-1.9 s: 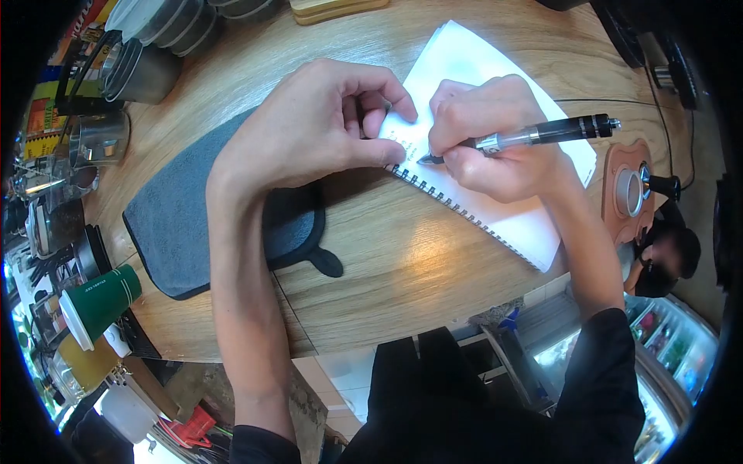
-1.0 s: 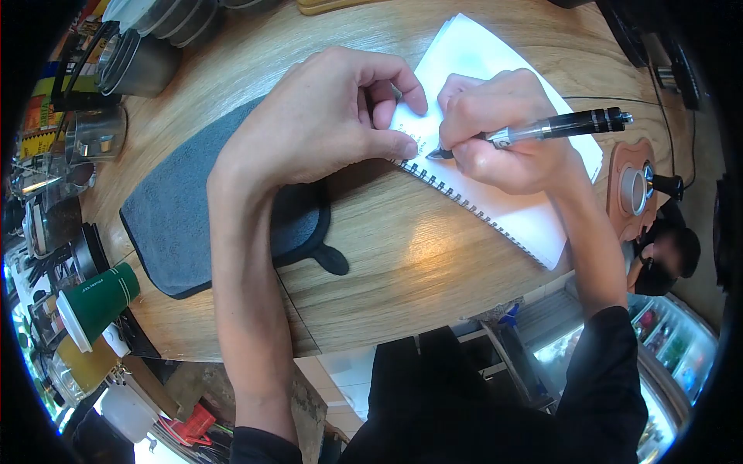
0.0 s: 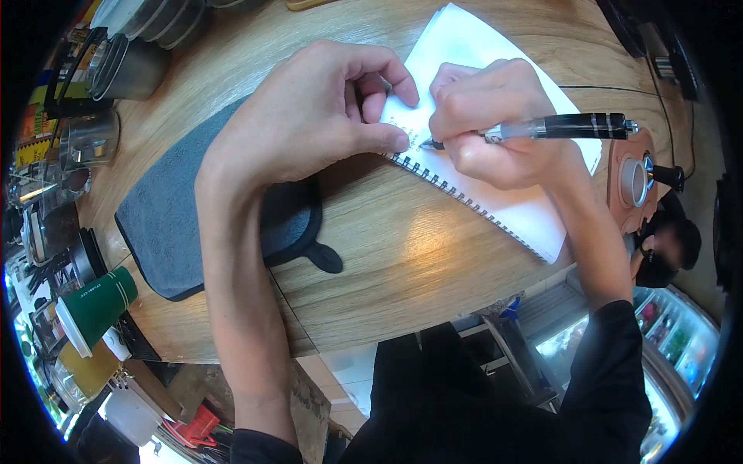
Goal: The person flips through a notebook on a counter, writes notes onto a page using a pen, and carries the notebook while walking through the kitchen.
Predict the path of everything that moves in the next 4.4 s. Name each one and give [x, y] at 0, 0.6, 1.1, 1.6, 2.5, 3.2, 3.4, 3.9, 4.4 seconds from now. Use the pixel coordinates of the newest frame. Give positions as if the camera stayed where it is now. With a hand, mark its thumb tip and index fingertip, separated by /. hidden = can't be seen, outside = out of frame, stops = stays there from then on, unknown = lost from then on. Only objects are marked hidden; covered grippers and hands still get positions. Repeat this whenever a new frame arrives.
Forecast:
black and clear pen: [529, 130] [532, 129] [532, 125] [537, 120] [536, 116] [539, 112] [541, 109] [541, 107] [550, 96]
right hand: [460, 140]/[453, 137] [463, 137]/[456, 134] [463, 134]/[454, 131] [467, 122]/[462, 124] [465, 121]/[462, 121] [467, 114]/[463, 115] [471, 110]/[464, 114] [471, 103]/[468, 114] [481, 108]/[475, 120]

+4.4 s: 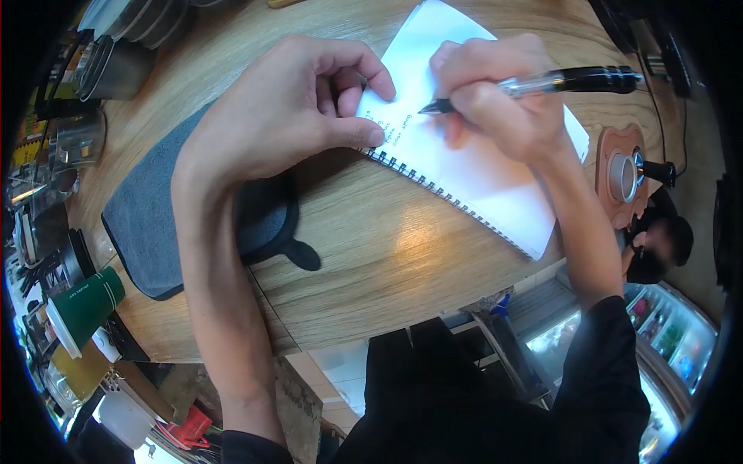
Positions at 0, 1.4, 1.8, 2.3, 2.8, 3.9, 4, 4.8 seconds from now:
black and clear pen: [531, 86] [517, 123] [518, 123] [521, 117] [526, 112] [527, 103] stops
right hand: [457, 100]/[452, 112] [441, 134]/[435, 132] [441, 129]/[435, 127] [439, 126]/[437, 129] [451, 110]/[444, 120] [453, 103]/[445, 115] stops

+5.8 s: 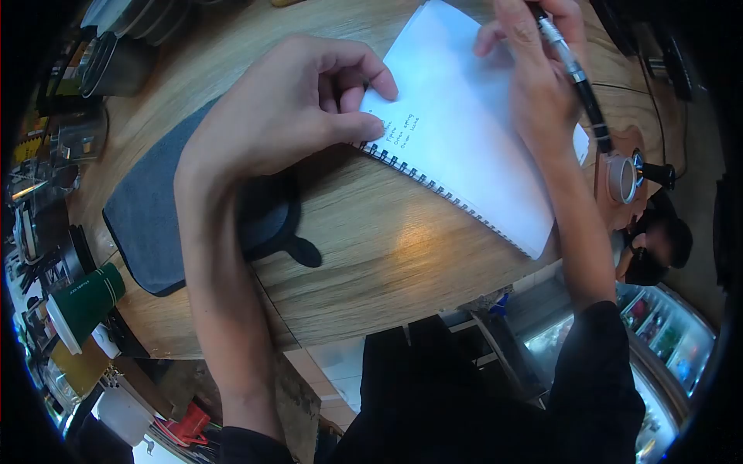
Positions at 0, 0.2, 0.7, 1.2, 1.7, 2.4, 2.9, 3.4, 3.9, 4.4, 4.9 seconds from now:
black and clear pen: [574, 72] [544, 65] [474, 118] [491, 117] hidden hidden hidden hidden hidden hidden hidden
left hand: [380, 137]/[389, 100] [375, 131]/[387, 103] [359, 127]/[373, 100] [429, 302]/[419, 300] [536, 330]/[542, 297] [522, 289]/[533, 260] [508, 285]/[520, 254] [506, 273]/[514, 248] [512, 274]/[520, 248] [508, 272]/[513, 251] [506, 272]/[510, 250]
right hand: [498, 3]/outside [487, 14]/outside [486, 155]/[499, 98] [547, 362]/[550, 358] [524, 342]/[518, 335] [517, 318]/[512, 330] [506, 317]/[500, 329] [505, 314]/[499, 327] [503, 311]/[495, 324] stops

